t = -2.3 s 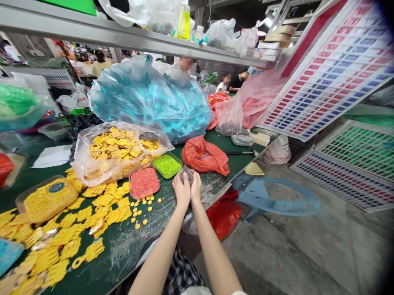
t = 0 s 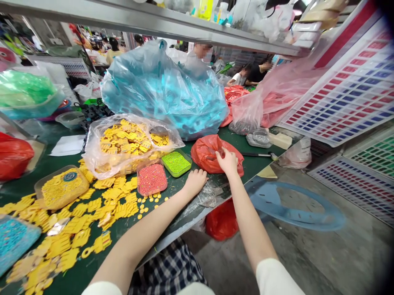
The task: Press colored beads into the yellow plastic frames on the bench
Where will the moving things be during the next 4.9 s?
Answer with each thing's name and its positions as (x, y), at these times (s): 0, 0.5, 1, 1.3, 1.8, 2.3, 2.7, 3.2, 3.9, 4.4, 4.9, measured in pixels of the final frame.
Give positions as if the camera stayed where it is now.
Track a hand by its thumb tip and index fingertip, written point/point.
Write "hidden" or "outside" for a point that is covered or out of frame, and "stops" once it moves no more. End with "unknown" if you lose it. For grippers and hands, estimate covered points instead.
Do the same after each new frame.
clear plastic cover: hidden hidden hidden hidden hidden hidden hidden hidden hidden (46, 282) outside
small clear plastic plate: hidden hidden hidden hidden hidden hidden hidden outside outside (15, 284) (22, 274)
left hand: (208, 178)/(205, 178) (226, 170)/(225, 170) (215, 140)/(212, 143) (196, 147)/(192, 147) (194, 146)/(191, 146) (213, 153)/(212, 147) (155, 199)/(159, 192) outside outside (23, 281)/(27, 262) (27, 276)/(27, 264)
right hand: (216, 152)/(220, 148) (234, 168)/(237, 170) (243, 173)/(238, 175) (251, 177)/(249, 173) (191, 185)/(198, 178) (194, 185)/(197, 181) (208, 174)/(211, 169) unknown

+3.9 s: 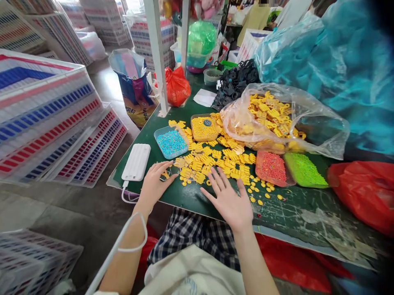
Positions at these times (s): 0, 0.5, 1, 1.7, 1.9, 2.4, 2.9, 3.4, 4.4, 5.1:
clear plastic cover: hidden (205, 179) (207, 178) (217, 177) (216, 178) (220, 180) (215, 183) (212, 182) (227, 194) (202, 185)
small clear plastic plate: (173, 171) (180, 163) (183, 161) (200, 171) (210, 174) (205, 173) (176, 165) hidden hidden hidden
left hand: (177, 174)/(176, 163) (186, 166)/(186, 157) (186, 164)/(185, 157) (200, 178)/(201, 162) (211, 186)/(214, 160) (202, 181)/(197, 153) (178, 168)/(176, 157) (208, 174)/(208, 161) (225, 187)/(229, 156) (194, 182)/(193, 170)
right hand: (238, 175)/(220, 167) (217, 171)/(203, 165) (218, 176)/(206, 164) (222, 179)/(221, 166) (226, 178)/(219, 166) (231, 180)/(225, 168) (218, 180)/(221, 173) (217, 178)/(214, 174) (224, 188)/(225, 187) (207, 180)/(206, 176)

